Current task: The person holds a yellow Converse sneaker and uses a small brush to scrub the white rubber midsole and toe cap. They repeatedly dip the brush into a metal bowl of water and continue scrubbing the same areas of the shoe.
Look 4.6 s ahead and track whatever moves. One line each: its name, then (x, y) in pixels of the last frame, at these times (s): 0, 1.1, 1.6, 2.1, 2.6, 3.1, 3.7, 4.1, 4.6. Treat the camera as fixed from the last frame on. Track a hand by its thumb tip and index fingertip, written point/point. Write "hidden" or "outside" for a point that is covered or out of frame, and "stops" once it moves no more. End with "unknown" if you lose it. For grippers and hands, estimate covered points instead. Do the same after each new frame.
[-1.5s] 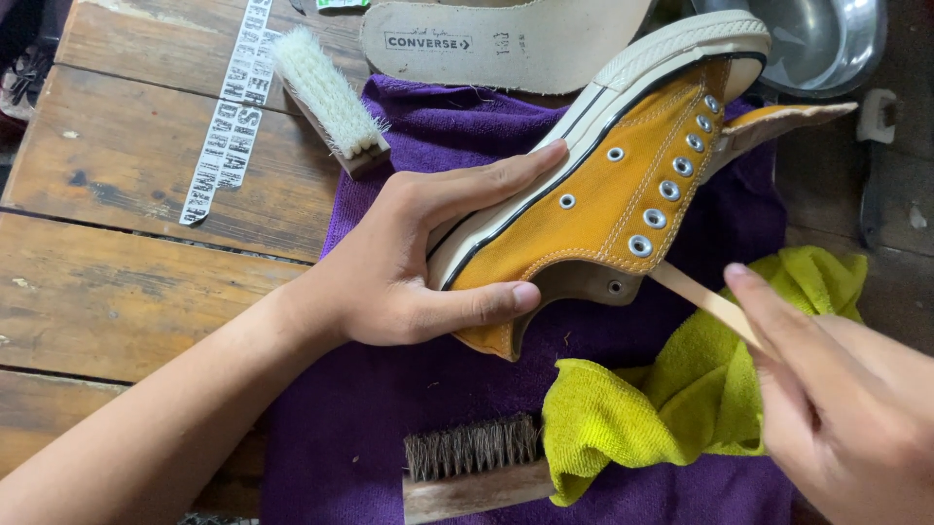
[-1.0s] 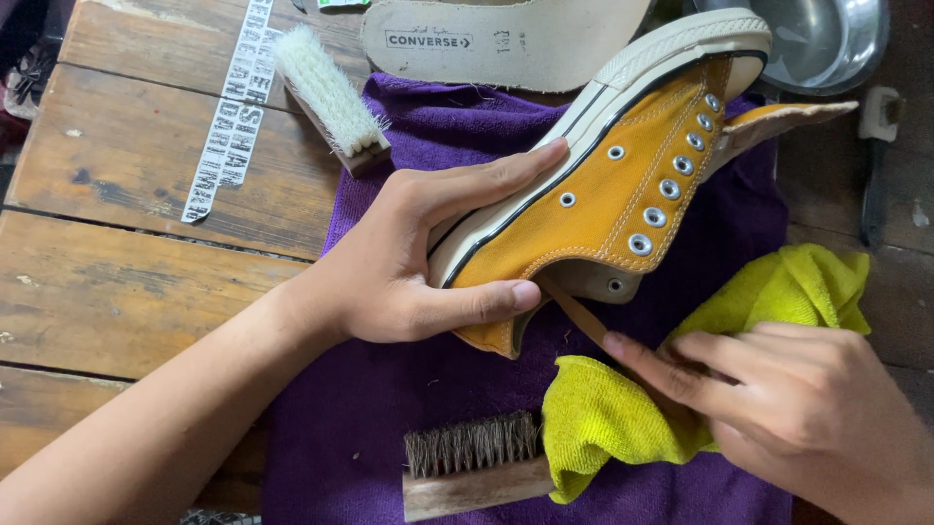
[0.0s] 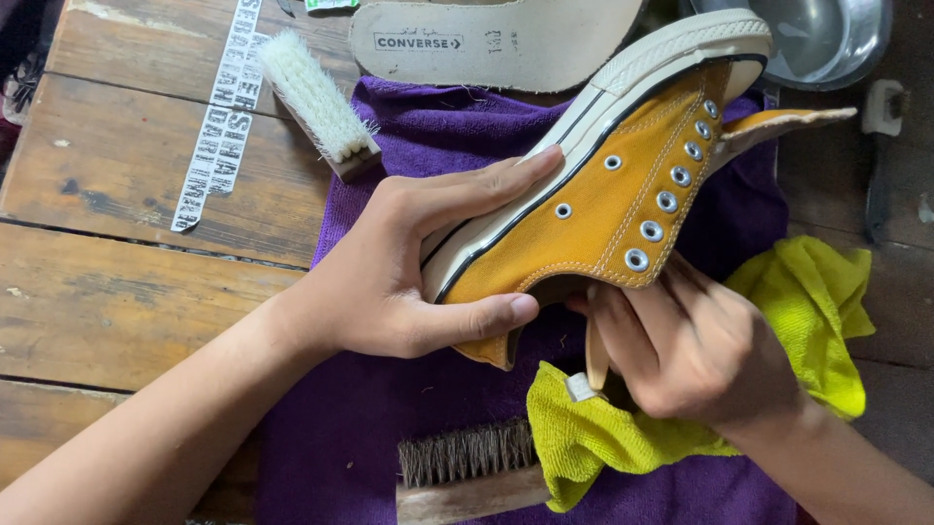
yellow Converse sneaker: (601, 201) (592, 186) (588, 180) (596, 190) stops
wooden toothbrush: (595, 332) (561, 401) (590, 339) (596, 354) (579, 402) (577, 365) (575, 319) (574, 293) hidden
left hand: (533, 313)/(553, 152) (517, 273)/(536, 142) (516, 264)/(535, 142) (520, 273)/(539, 146) stops
right hand: (581, 309)/(595, 293) (527, 363)/(558, 316) (563, 291)/(594, 281) (552, 317)/(586, 291) (545, 359)/(573, 307) (553, 331)/(592, 278) (524, 384)/(573, 321) (508, 427)/(558, 339) (538, 330)/(591, 291)

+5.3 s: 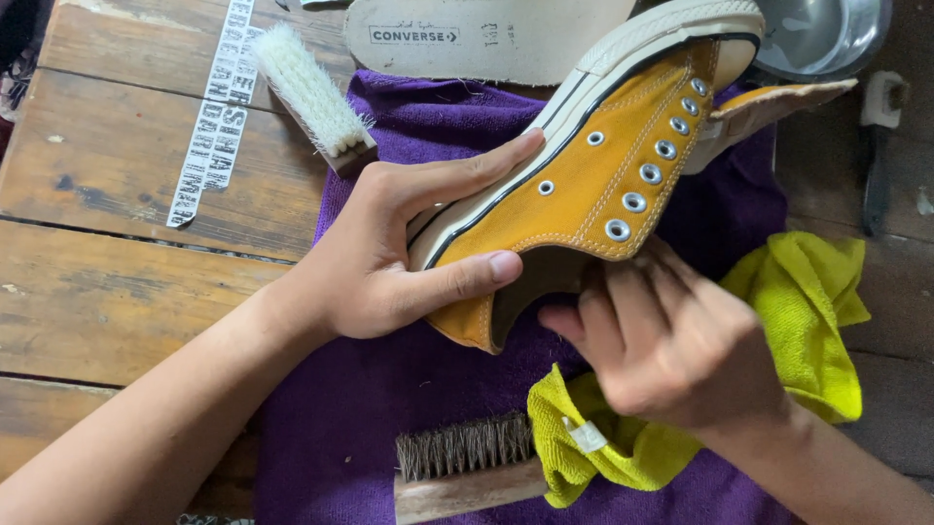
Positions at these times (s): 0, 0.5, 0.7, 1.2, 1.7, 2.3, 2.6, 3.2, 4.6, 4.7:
wooden toothbrush: hidden hidden hidden hidden hidden hidden (602, 425) (613, 395) (631, 385) (608, 437)
left hand: (514, 265)/(532, 136) (519, 271)/(539, 140) (520, 273)/(540, 140) (520, 279)/(540, 144) (521, 277)/(541, 142) (521, 273)/(541, 142) (522, 273)/(541, 144) (523, 269)/(539, 138) (518, 269)/(537, 138) (524, 281)/(543, 145)
right hand: (535, 319)/(597, 305) (518, 399)/(570, 333) (529, 359)/(588, 324) (535, 355)/(584, 323) (534, 362)/(586, 332) (549, 339)/(611, 308) (520, 429)/(568, 356) (539, 324)/(600, 322) (571, 321)/(619, 319) (543, 379)/(577, 334)

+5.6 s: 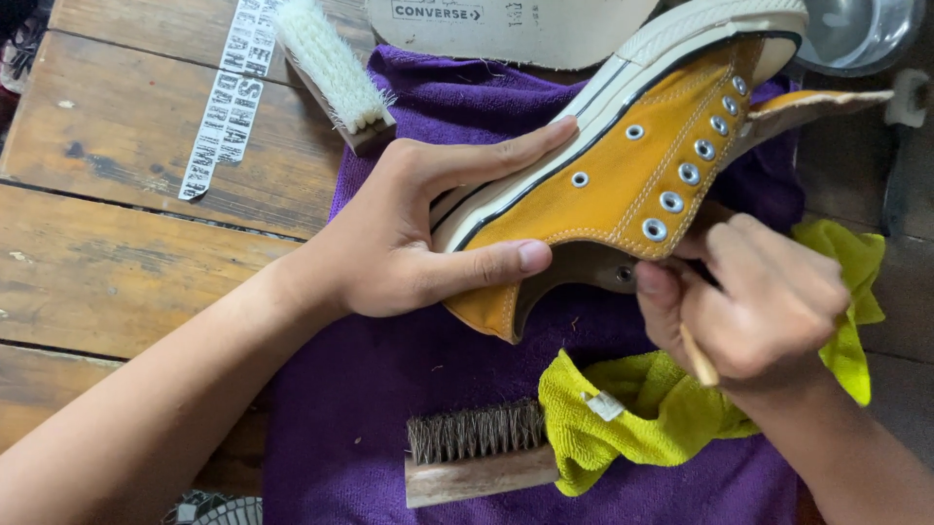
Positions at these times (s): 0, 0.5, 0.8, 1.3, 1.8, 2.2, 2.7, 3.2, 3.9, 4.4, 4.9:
wooden toothbrush: (690, 343) (625, 437) (621, 396) (668, 390) (660, 400) (642, 441) (676, 353) (631, 439) (676, 390) (633, 435) (601, 330)
right hand: (651, 278)/(694, 295) (567, 360)/(606, 325) (550, 328)/(616, 322) (599, 316)/(627, 295) (593, 331)/(632, 312) (569, 381)/(602, 335) (614, 290)/(667, 298) (554, 382)/(600, 328) (613, 327)/(633, 291) (564, 363)/(598, 326) (546, 419)/(586, 354)

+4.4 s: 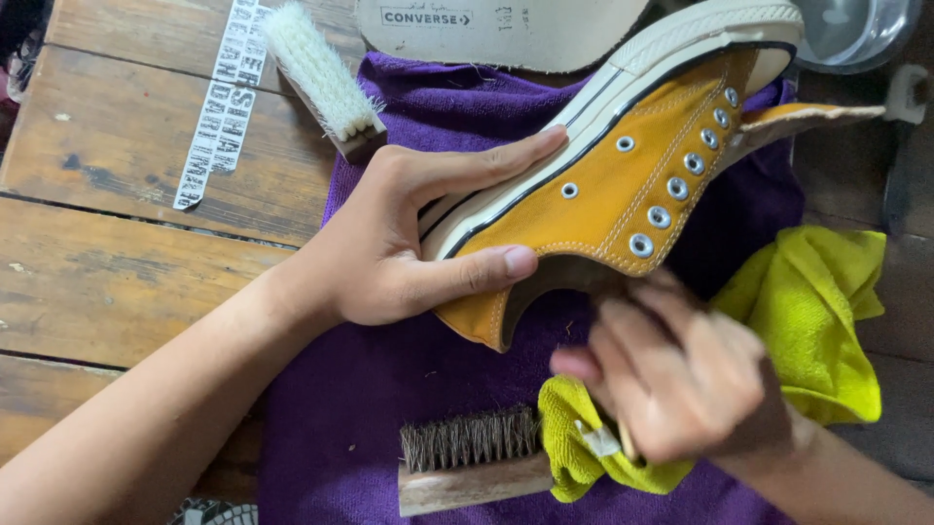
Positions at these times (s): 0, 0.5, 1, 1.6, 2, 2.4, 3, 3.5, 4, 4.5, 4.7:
wooden toothbrush: (625, 435) (591, 329) (636, 434) (648, 404) (639, 303) (655, 404) (646, 307) (646, 301) (646, 412) (694, 362) (695, 370)
right hand: (555, 363)/(590, 326) (537, 418)/(578, 353) (560, 367)/(600, 332) (567, 365)/(632, 336) (593, 449)/(612, 335) (553, 366)/(613, 321) (580, 418)/(628, 355) (547, 371)/(623, 334) (545, 354)/(633, 353) (567, 301)/(596, 259) (584, 310)/(677, 305)

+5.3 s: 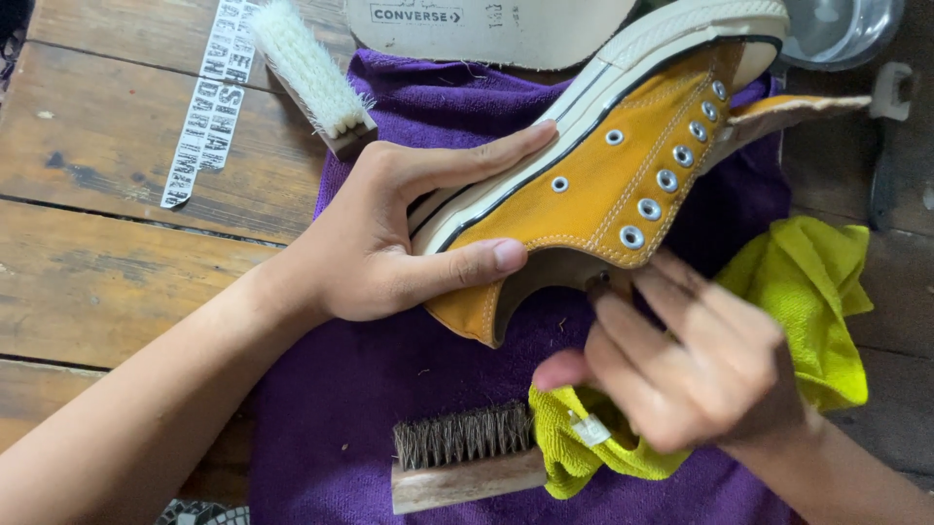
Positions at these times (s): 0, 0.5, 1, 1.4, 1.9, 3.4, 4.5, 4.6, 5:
wooden toothbrush: (622, 292) (688, 392) (695, 314) (743, 381) (768, 352) (727, 351) (638, 378) (632, 422) (656, 403)
right hand: (524, 382)/(612, 347) (591, 373)/(614, 275) (747, 504)/(717, 381) (671, 422)/(675, 351) (719, 337)/(671, 327) (689, 247)/(665, 334) (589, 293)/(626, 338) (577, 345)/(622, 376) (606, 327)/(675, 372)

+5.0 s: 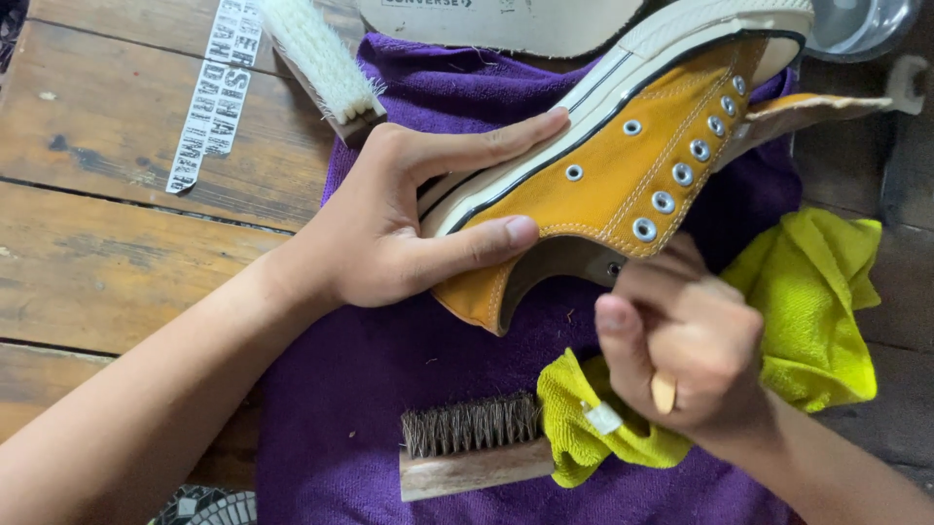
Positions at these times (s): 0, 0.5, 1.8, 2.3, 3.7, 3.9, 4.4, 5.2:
yellow Converse sneaker: (617, 166) (620, 166) (620, 162) (618, 163) (627, 171) (621, 162) (627, 172) (593, 135)
wooden toothbrush: (663, 388) (675, 353) (638, 307) (766, 279) (660, 310) (651, 319) (593, 357) outside
left hand: (530, 227)/(559, 116) (530, 233)/(558, 115) (529, 239)/(556, 111) (528, 238)/(555, 111) (552, 267)/(559, 121) (546, 255)/(556, 114) (555, 274)/(563, 125) (519, 194)/(531, 87)
right hand: (613, 311)/(682, 358) (623, 267)/(657, 323) (721, 497)/(619, 448) (776, 432)/(758, 284) (674, 388)/(653, 320) (647, 411)/(645, 329) (617, 483)/(591, 385) outside

